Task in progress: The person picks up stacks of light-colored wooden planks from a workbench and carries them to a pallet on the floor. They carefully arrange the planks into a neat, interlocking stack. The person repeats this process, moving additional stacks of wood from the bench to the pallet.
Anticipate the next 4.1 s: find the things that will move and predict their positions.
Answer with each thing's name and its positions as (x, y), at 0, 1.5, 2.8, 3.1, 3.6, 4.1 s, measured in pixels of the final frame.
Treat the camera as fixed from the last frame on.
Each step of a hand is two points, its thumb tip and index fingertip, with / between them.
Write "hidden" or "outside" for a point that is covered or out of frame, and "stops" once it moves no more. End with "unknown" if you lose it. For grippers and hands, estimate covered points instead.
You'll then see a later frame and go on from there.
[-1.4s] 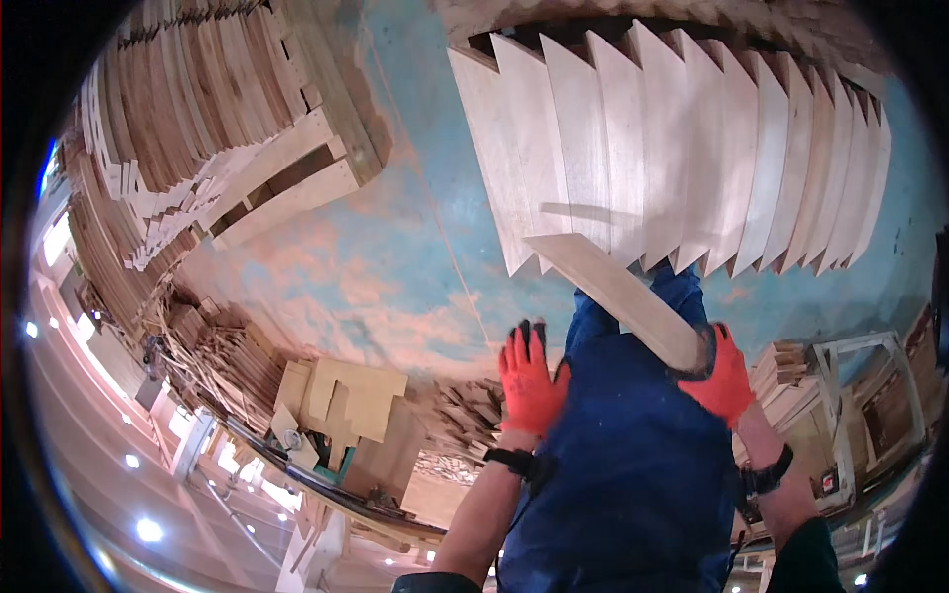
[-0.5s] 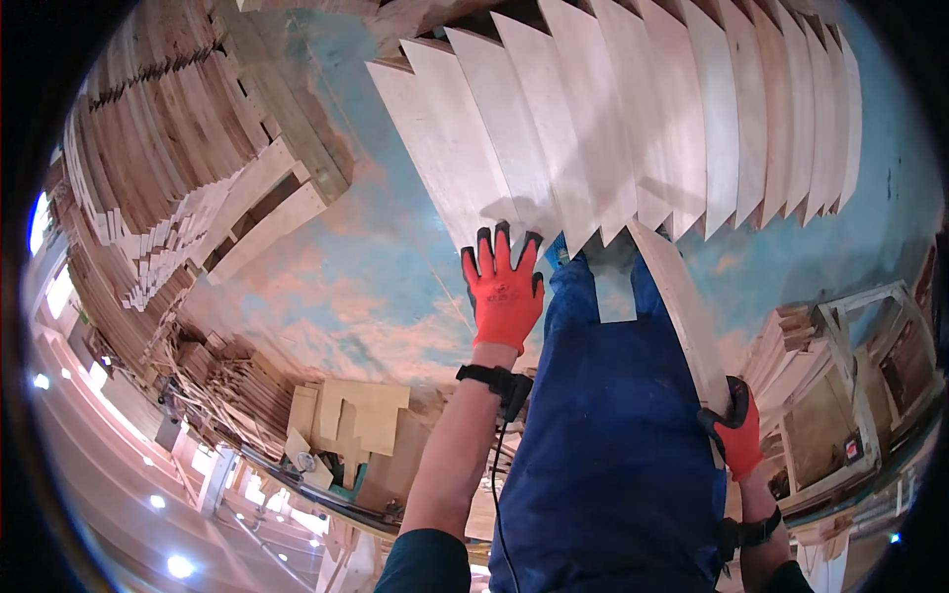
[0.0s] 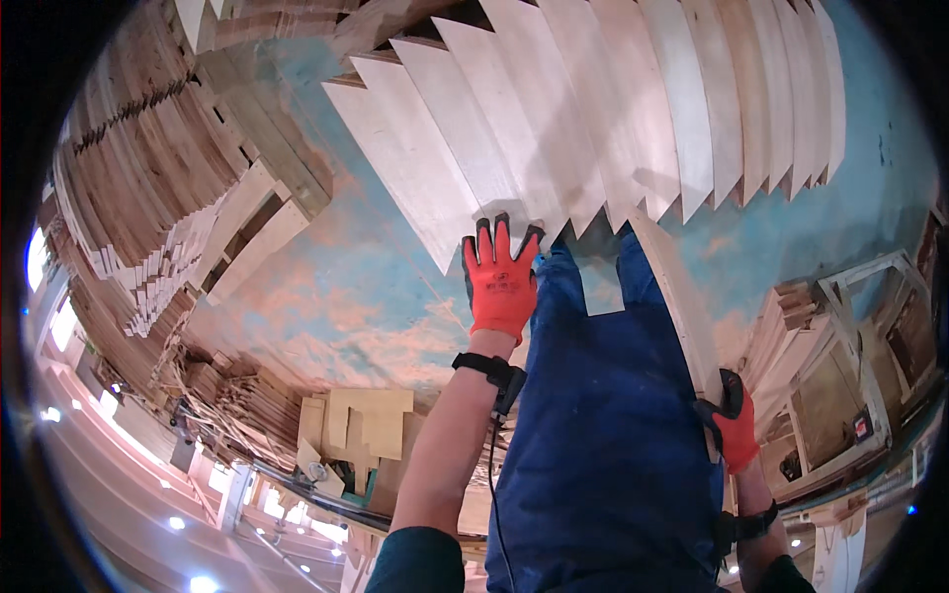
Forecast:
tan angle-cut wooden plank: (681, 308) (713, 311) (721, 321) (717, 325) (720, 327) (713, 334)
left hand: (532, 272)/(535, 230) (642, 236)/(669, 193) (739, 208)/(758, 173) (746, 202)/(766, 163) (773, 192)/(793, 161) (794, 182)/(819, 152)
right hand: (700, 406)/(712, 377) (709, 407)/(713, 383) (715, 395)/(711, 379) stops

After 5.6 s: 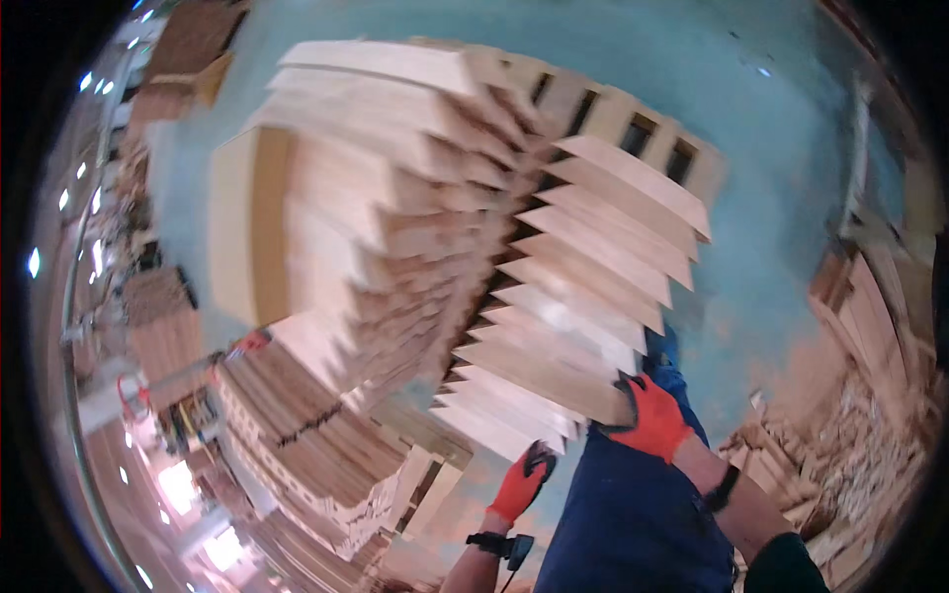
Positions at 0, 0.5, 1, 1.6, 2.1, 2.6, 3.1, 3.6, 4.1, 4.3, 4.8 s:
tan angle-cut wooden plank: (541, 378) (412, 410) (356, 306) hidden hidden hidden hidden hidden hidden hidden hidden
left hand: (545, 461)/(539, 441) (397, 413)/(409, 397) (371, 341)/(385, 328) (670, 443)/(667, 427) unknown
right hand: (607, 436)/(620, 386) (648, 467)/(663, 418) (743, 565)/(762, 548) (773, 580)/(782, 563) (859, 541)/(860, 528) unknown

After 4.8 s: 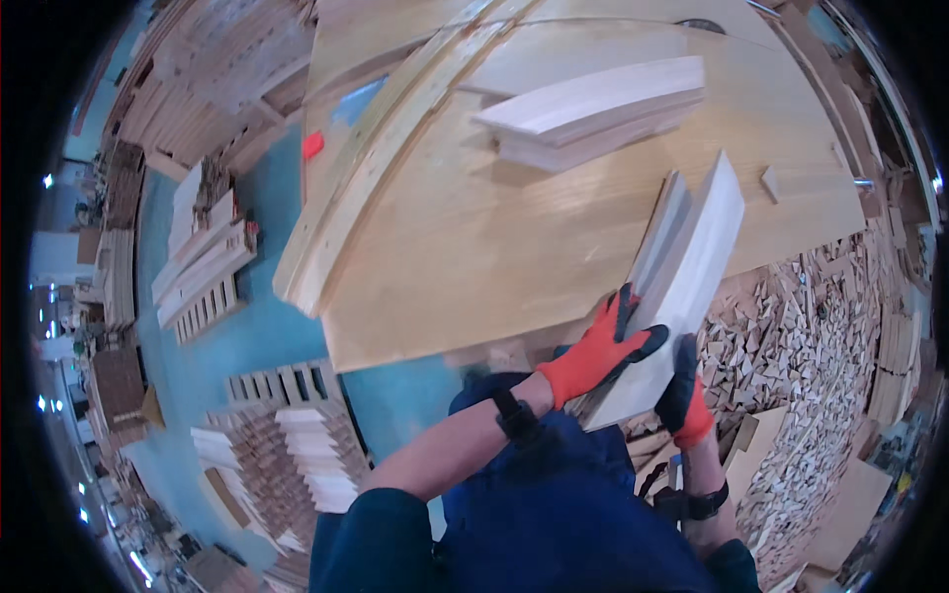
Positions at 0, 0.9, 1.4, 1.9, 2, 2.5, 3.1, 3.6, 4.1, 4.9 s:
bundle of angle-cut wooden planks: (670, 289) (488, 312) (462, 267) (463, 278) (467, 274) (488, 278) (485, 277) (483, 282) (457, 277) (458, 281)
pale angle-cut wooden plank: hidden hidden hidden hidden hidden hidden hidden hidden (518, 348) (539, 343)
left hand: (648, 330)/(628, 282) (539, 385)/(546, 342) (551, 317)/(558, 291) (529, 391)/(514, 355) (483, 372)/(445, 318) (404, 281)/(381, 238) (426, 308)/(398, 224) (452, 332)/(483, 262) (507, 357)/(484, 336) (479, 393)/(470, 380)
right hand: (689, 336)/(662, 324) (552, 382)/(557, 290) (567, 310)/(529, 222) (545, 332)/(511, 254) (545, 329)/(514, 252) (605, 271)/(618, 228) (588, 276)/(609, 229) (533, 327)/(500, 242) (506, 299)/(494, 211) (531, 314)/(493, 227)

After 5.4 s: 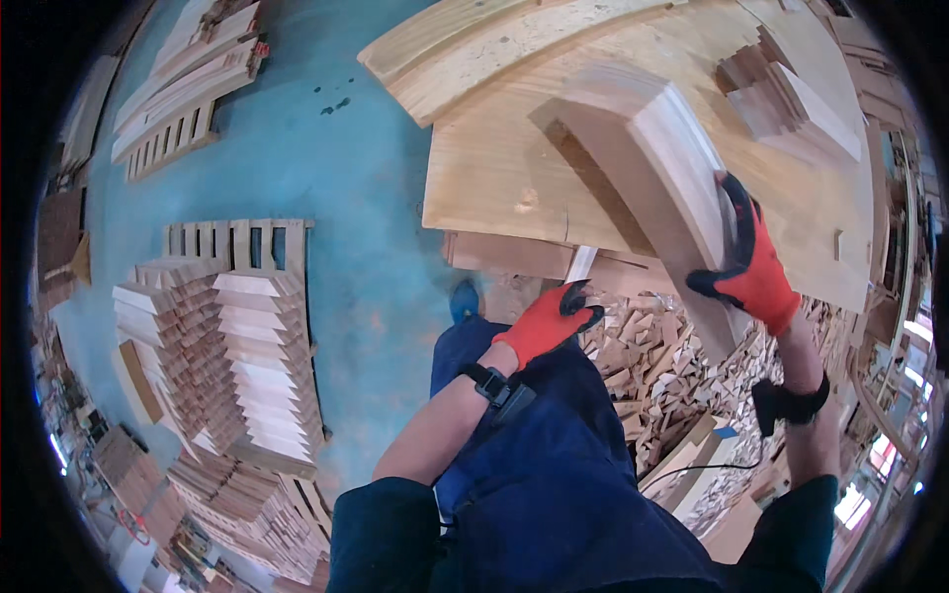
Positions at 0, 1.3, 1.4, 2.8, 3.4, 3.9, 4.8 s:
bundle of angle-cut wooden planks: (660, 200) (555, 424) (555, 425) (610, 352) (404, 357) (226, 342) (247, 258)
pale angle-cut wooden plank: (580, 270) (569, 267) (566, 269) (394, 439) (386, 514) (397, 504) (366, 474)
left hand: (587, 313)/(587, 290) (567, 263)/(541, 239) (564, 260)/(538, 239) (425, 423)/(415, 386) (411, 511)/(393, 505) (417, 497)/(406, 498) (354, 468)/(358, 467)
right hand: (697, 280)/(728, 174) (556, 453)/(543, 446) (554, 454)/(542, 446) (608, 323)/(592, 309) (393, 325)/(375, 309) (205, 318)/(219, 329) (242, 256)/(250, 240)

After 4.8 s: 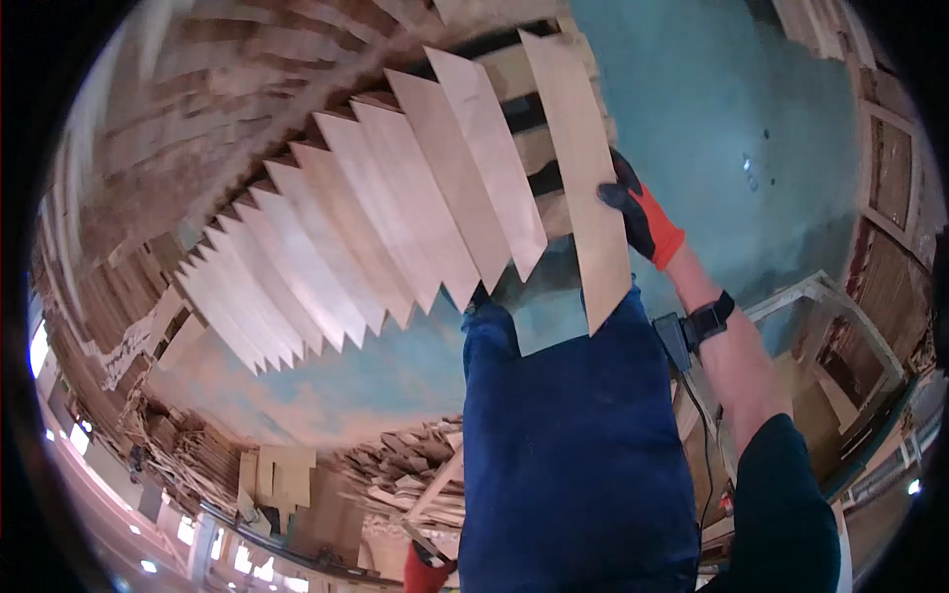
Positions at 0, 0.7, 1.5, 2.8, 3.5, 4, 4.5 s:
bundle of angle-cut wooden planks: (581, 178) (555, 153) (539, 151) (552, 151) hidden hidden hidden
pale angle-cut wooden plank: (426, 543) (412, 517) (393, 479) (538, 138) (550, 142) stops
left hand: (452, 563)/(430, 542) (471, 579)/(464, 566) (427, 495)/(390, 476) (527, 449)/(489, 422) stops
right hand: (602, 188)/(601, 147) (578, 176)/(574, 134) (578, 168)/(585, 139) (542, 187)/(577, 161) (559, 264)/(602, 215) (560, 262)/(600, 214) (447, 59)/(448, 34)

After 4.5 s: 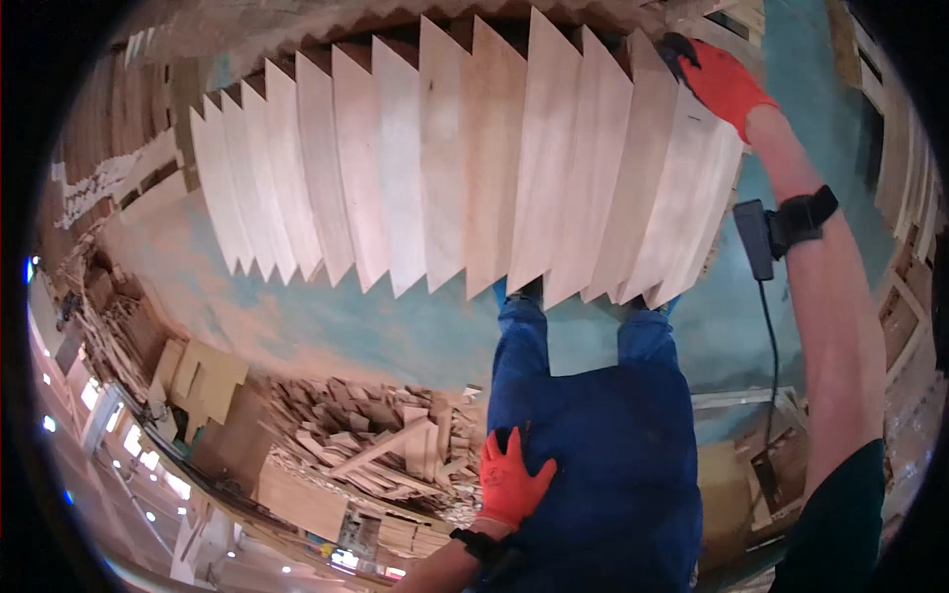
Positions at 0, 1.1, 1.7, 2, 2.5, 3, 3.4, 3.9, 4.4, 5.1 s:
left hand: (550, 463)/(516, 426) (552, 453)/(518, 416) (528, 517)/(497, 492) (537, 477)/(503, 456) (522, 472)/(495, 452) (522, 469)/(496, 452) (521, 468)/(497, 451) (516, 467)/(496, 450) stops
right hand: (672, 55)/(676, 33) (687, 198)/(718, 186) (732, 341)/(741, 327) (658, 345)/(674, 310) (625, 340)/(641, 309) (594, 319)/(614, 295) (560, 316)/(578, 288) (517, 312)/(534, 282) (477, 302)/(490, 272) (418, 297)/(422, 267)

